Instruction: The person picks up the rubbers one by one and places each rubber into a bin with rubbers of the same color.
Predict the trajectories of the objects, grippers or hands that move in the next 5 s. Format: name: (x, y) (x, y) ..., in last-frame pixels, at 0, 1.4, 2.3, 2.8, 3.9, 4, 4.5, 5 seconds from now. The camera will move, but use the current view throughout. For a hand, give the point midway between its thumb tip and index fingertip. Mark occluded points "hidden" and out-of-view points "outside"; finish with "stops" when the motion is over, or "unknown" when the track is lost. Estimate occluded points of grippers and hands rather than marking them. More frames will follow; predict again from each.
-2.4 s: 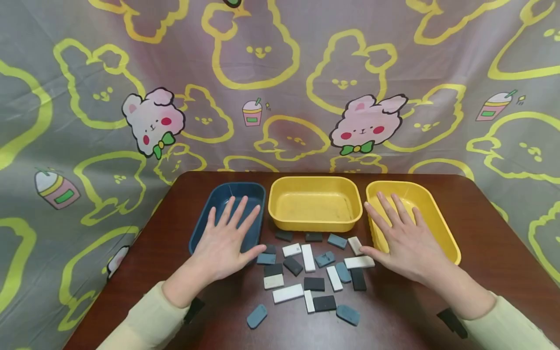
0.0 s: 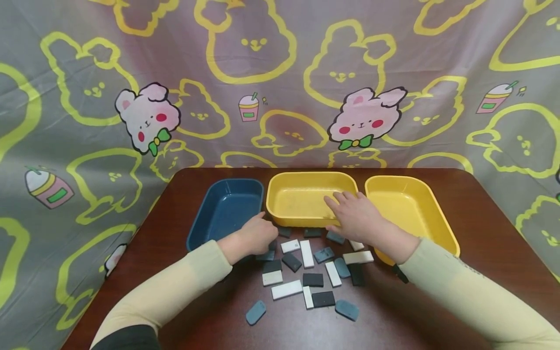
black rubber: (272, 246) (236, 203) hidden hidden (224, 203) stops
left hand: (267, 246) (236, 207) (232, 204) (229, 203) (218, 192) (211, 192) (200, 213) (202, 214)
right hand: (327, 214) (286, 226) (252, 256) stops

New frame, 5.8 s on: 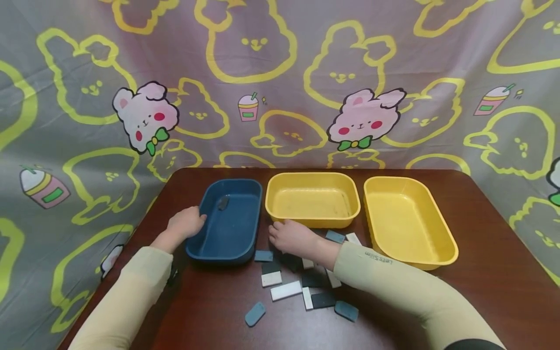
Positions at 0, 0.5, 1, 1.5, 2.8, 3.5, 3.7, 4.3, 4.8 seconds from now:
right hand: (276, 242) (276, 241) (275, 240) (254, 213) (233, 206) (233, 207) (234, 206) (230, 205) (225, 189)

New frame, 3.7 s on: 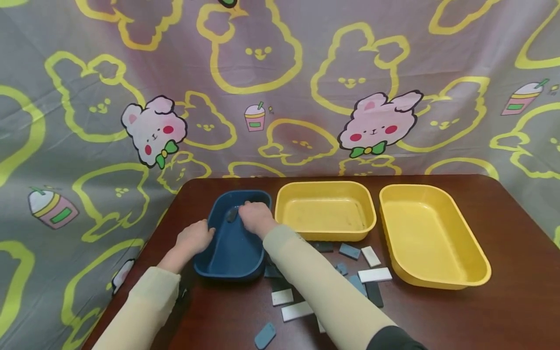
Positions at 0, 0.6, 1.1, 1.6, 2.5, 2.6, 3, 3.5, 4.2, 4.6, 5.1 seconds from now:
right hand: (242, 217) (238, 216) (232, 201) (261, 185) (317, 259) (323, 261) (325, 257) (320, 255) (315, 255) (312, 256) (297, 238)

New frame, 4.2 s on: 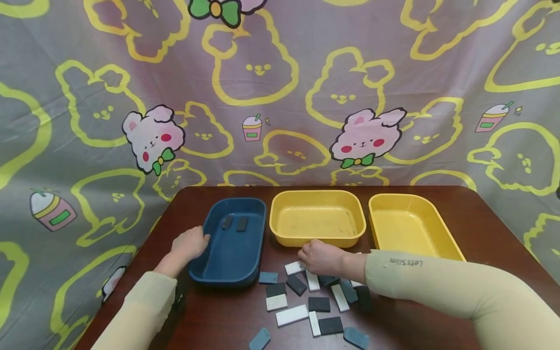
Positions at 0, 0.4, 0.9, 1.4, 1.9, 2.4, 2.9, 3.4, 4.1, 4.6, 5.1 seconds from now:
black rubber: hidden hidden hidden (277, 208) (251, 208) hidden hidden hidden hidden (258, 224) (258, 224)
right hand: (309, 260) (306, 260) (292, 241) (273, 209) (248, 211) (251, 218) (252, 220) (252, 222) (248, 216) (279, 196) (293, 243)

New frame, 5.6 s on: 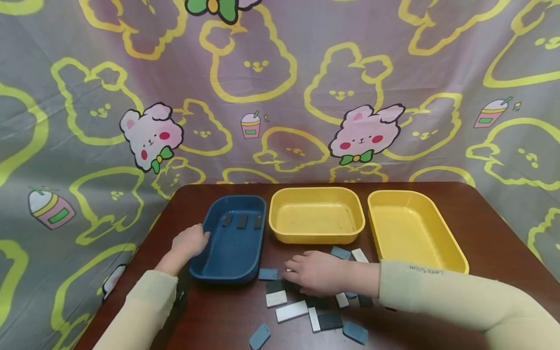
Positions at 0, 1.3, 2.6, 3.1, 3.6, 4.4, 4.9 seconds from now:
black rubber: hidden hidden (245, 236) hidden hidden (220, 243) (220, 243)
right hand: (291, 287) (290, 285) (242, 242) (223, 237) (226, 247) stops

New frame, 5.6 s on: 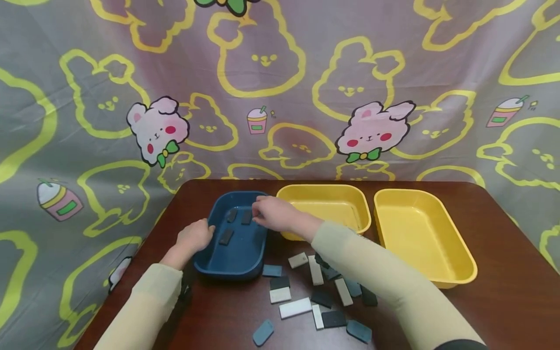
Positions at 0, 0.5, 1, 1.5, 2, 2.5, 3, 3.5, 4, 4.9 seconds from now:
blue rubber: (272, 270) (272, 270) (272, 270) (271, 271) (271, 272) (278, 264) (293, 234) (298, 204) (296, 201) (294, 207)
left hand: (209, 230) (209, 230) (209, 230) (209, 231) (209, 231) (208, 230) (209, 232) (216, 211) (271, 220) (281, 231)
right hand: (252, 221) (268, 247) (273, 264) (272, 272) (274, 274) (280, 269) (300, 238) (302, 209) stops

